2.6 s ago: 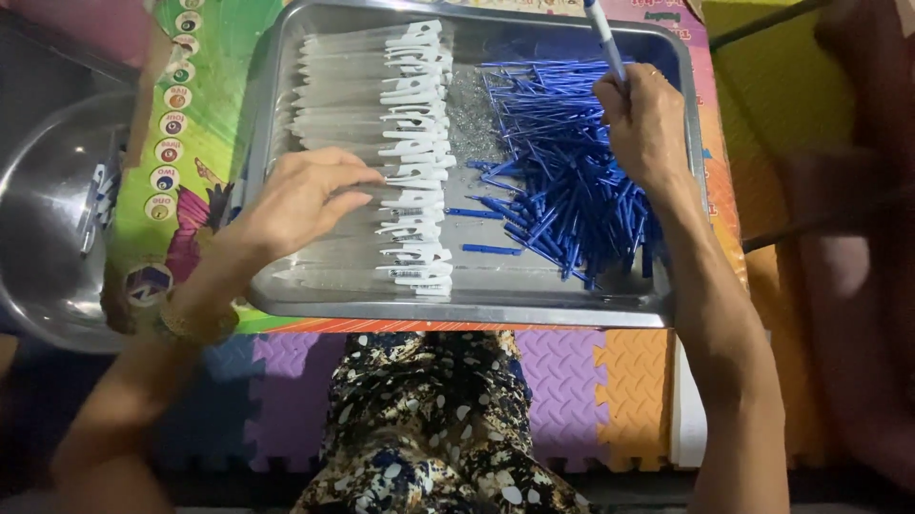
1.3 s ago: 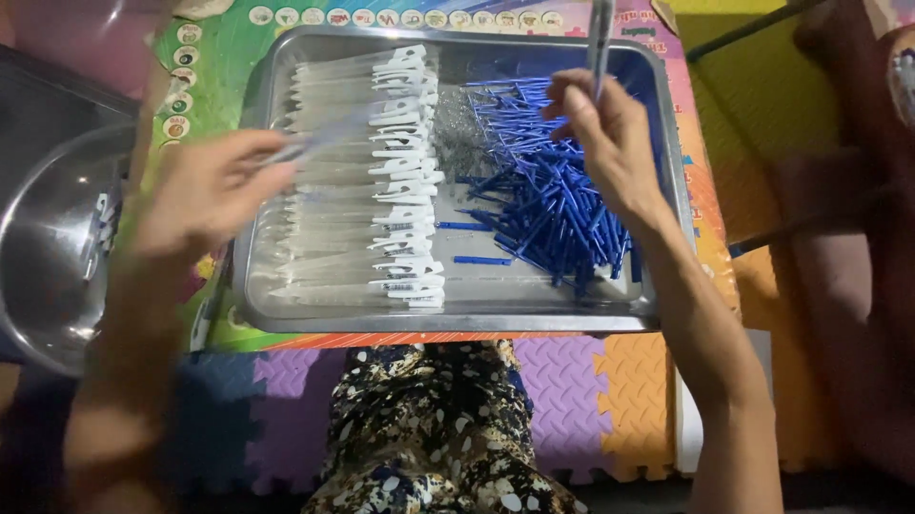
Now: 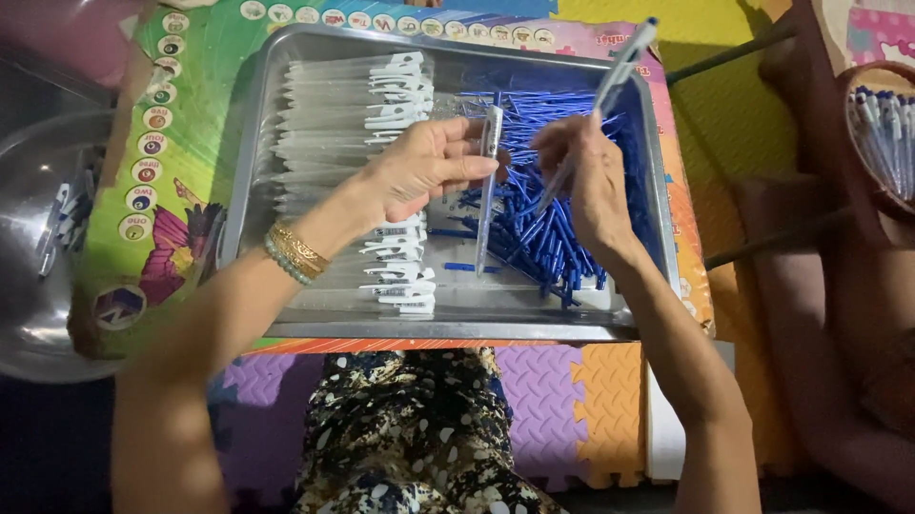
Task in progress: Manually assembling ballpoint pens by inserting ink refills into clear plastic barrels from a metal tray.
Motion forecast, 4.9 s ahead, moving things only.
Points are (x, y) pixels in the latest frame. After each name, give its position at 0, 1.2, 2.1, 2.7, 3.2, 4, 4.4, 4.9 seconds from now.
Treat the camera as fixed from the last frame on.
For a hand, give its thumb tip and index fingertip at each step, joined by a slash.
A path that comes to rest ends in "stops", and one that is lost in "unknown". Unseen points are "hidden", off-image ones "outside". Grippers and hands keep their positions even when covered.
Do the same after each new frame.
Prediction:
clear pen with white clip and blue button: (596, 114) (608, 148) (581, 183) (588, 110) (651, 84) (644, 126) (695, 103) (686, 104)
clear pen barrel with white clip: (488, 186) (487, 178) (484, 181) (484, 210) (483, 201) (456, 183) (430, 118) (405, 115)
thin blue ink refill: hidden hidden hidden hidden hidden (549, 164) (588, 120) (580, 125)
left hand: (496, 167)/(501, 133) (507, 184)/(507, 141) (510, 179)/(504, 144) (501, 214)/(519, 198) (492, 205)/(517, 177) (467, 188)/(489, 168) (438, 108)/(431, 132) (408, 111)/(396, 120)
right hand: (596, 121)/(534, 146) (520, 151)/(540, 152) (503, 157)/(518, 166) (545, 155)/(529, 143) (599, 116)/(597, 131) (607, 141)/(586, 146) (651, 106)/(636, 116) (639, 112)/(623, 124)

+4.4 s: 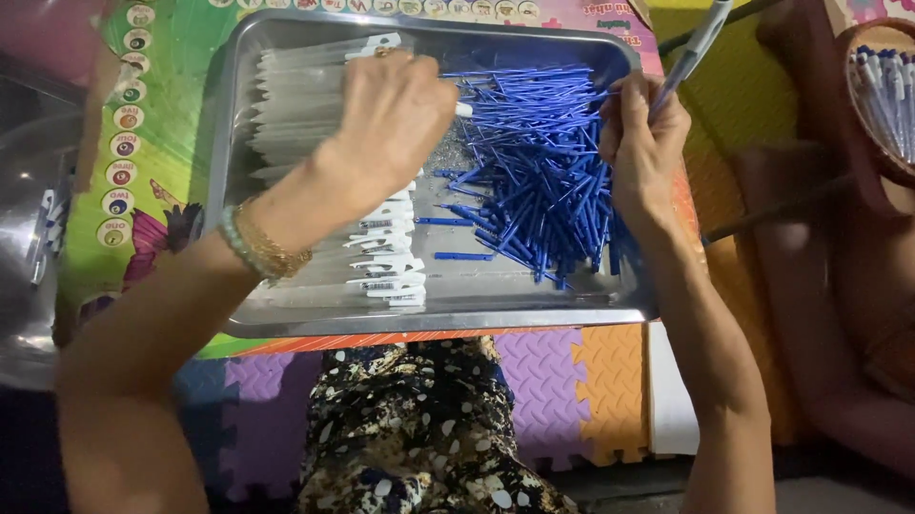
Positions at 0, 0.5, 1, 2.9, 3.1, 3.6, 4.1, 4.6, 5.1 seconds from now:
clear pen with white clip and blue button: (676, 77) (668, 78) (647, 72) (499, 89) (428, 140) (448, 135) (592, 103) (586, 114) (519, 199)
clear pen barrel with white clip: (407, 106) (381, 103) (339, 190) hidden hidden hidden hidden hidden hidden
clear pen barrel with white clip: hidden hidden hidden (156, 105) (318, 129) (398, 97) (453, 151) (454, 153) (446, 165)
left hand: (415, 95)/(409, 120) (383, 99)/(372, 109) (343, 199)/(364, 184) (98, 118)/(84, 74) (241, 120)/(250, 74) (405, 108)/(413, 49) (456, 156)/(475, 102) (465, 158)/(470, 119) (468, 162)/(466, 134)
right hand: (632, 83)/(617, 94) (620, 89)/(604, 102) (601, 89)/(591, 96) (486, 127)/(478, 110) (422, 171)/(416, 153) (445, 162)/(437, 166) (509, 118)/(511, 107) (488, 118)/(500, 116) (455, 161)/(456, 157)

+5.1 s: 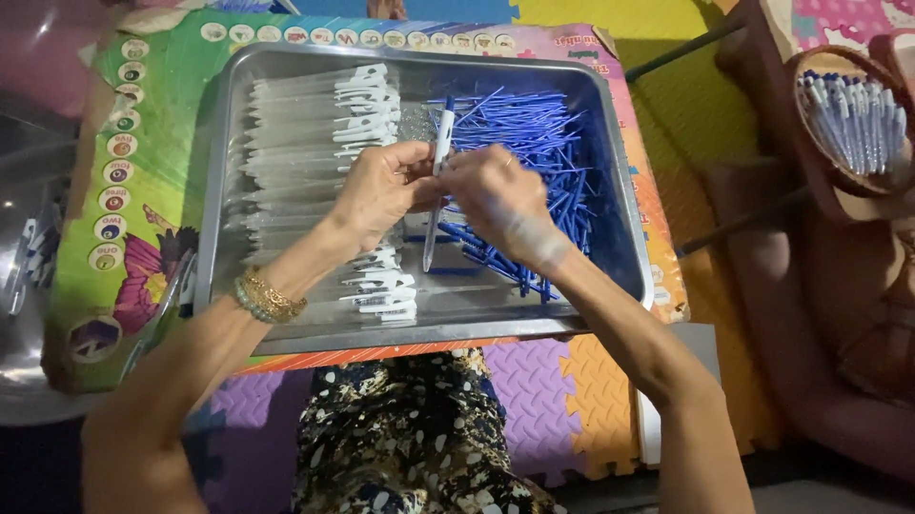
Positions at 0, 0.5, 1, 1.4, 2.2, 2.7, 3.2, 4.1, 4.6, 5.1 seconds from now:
clear pen with white clip and blue button: (508, 217) (540, 109) (537, 83) (621, 91) (517, 123) (554, 98) (574, 77) (567, 86) (566, 83) (562, 90)
clear pen barrel with white clip: (437, 186) (445, 200) (449, 226) (441, 229) (423, 153) (378, 113) (355, 109) (336, 89) (312, 54) (321, 66)
left hand: (458, 182)/(455, 155) (454, 199)/(464, 168) (457, 227)/(480, 171) (450, 231)/(478, 156) (448, 146)/(438, 150) (383, 102)/(411, 93) (360, 109)/(387, 89) (350, 91)/(374, 75) (321, 61)/(340, 41) (356, 57)/(366, 48)
right hand: (446, 182)/(446, 177) (500, 130)/(481, 115) (514, 117)/(504, 138) (585, 133)/(577, 141) (492, 120)/(466, 140) (513, 120)/(508, 130) (533, 106)/(529, 121) (558, 105)/(566, 92) (557, 106)/(559, 90) (552, 107)/(555, 92)

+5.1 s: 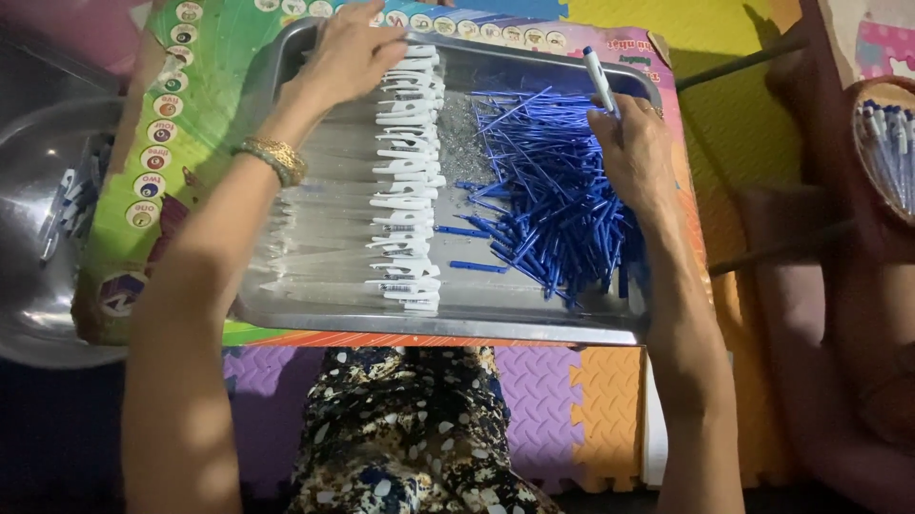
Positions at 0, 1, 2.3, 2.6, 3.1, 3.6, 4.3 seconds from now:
clear pen with white clip and blue button: (608, 97) (425, 39) (531, 90) (532, 91) (571, 101) (606, 70) (625, 141)
clear pen barrel with white clip: hidden hidden (192, 222) (256, 193) (457, 101) (482, 168) (490, 162)
left hand: (400, 46)/(411, 37) (227, 213)/(233, 177) (202, 196)/(208, 176) (118, 95)/(138, 120) (485, 129)/(482, 92) (482, 170)/(502, 154) (502, 172)/(507, 137)
right hand: (595, 114)/(600, 98) (412, 70)/(419, 89) (511, 118)/(492, 119) (507, 125)/(484, 120) (543, 92)/(525, 104) (561, 96)/(549, 103) (535, 136)/(558, 134)

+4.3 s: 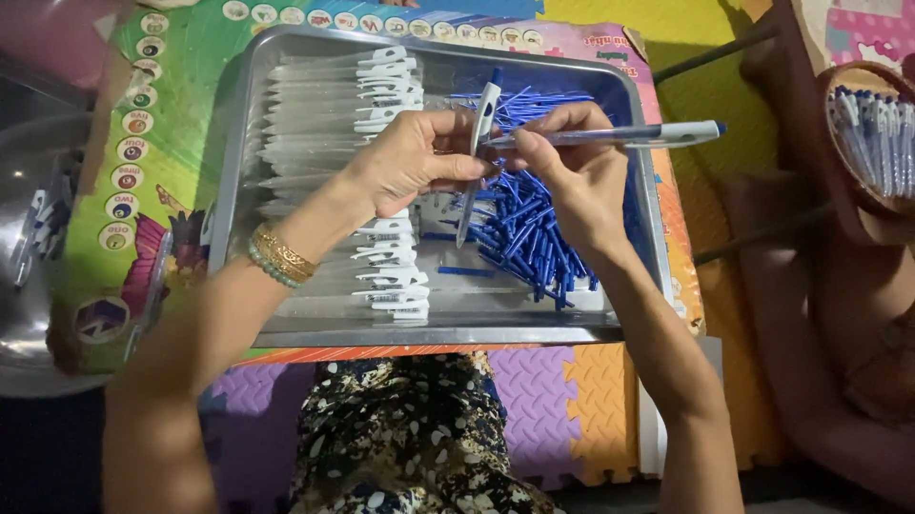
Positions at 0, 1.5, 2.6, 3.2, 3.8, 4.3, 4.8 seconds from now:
clear pen with white clip and blue button: (608, 137) (589, 168) (649, 142) (666, 71) (679, 77) (670, 77) (649, 78)
clear pen barrel with white clip: (476, 161) (468, 167) (454, 222) (450, 155) (399, 126) (335, 148) hidden
thin blue ink refill: hidden hidden (536, 160) (576, 111) (584, 111) (573, 114) hidden
left hand: (489, 172)/(493, 137) (487, 177)/(493, 152) (466, 229)/(508, 169) (455, 162)/(481, 133) (427, 111)/(428, 113) (340, 160)/(356, 128) (483, 145)/(495, 138)
right hand: (520, 135)/(542, 132) (545, 134)/(528, 124) (628, 161)/(615, 152) (633, 75)/(615, 89) (640, 82)/(630, 99) (631, 84)/(616, 97) (609, 87)/(597, 105)

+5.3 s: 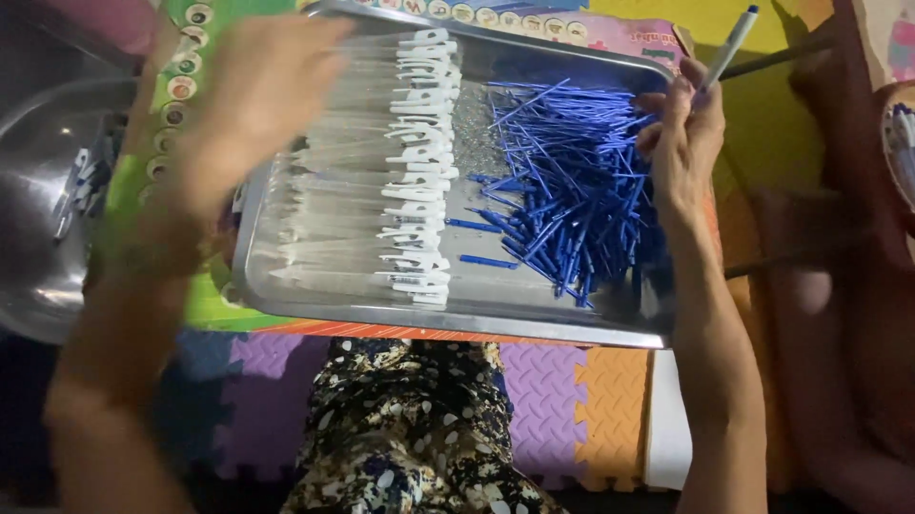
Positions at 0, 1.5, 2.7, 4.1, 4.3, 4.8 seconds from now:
clear pen with white clip and blue button: (711, 79) (679, 106) (605, 128) (651, 137) (652, 143) (650, 147)
clear pen barrel with white clip: hidden hidden (531, 157) (526, 183) (519, 175) (518, 171)
right hand: (684, 81)/(682, 57) (675, 88)/(615, 120) (555, 160)/(553, 140) (566, 125)/(584, 128) (575, 126)/(589, 128) (568, 129)/(583, 132)

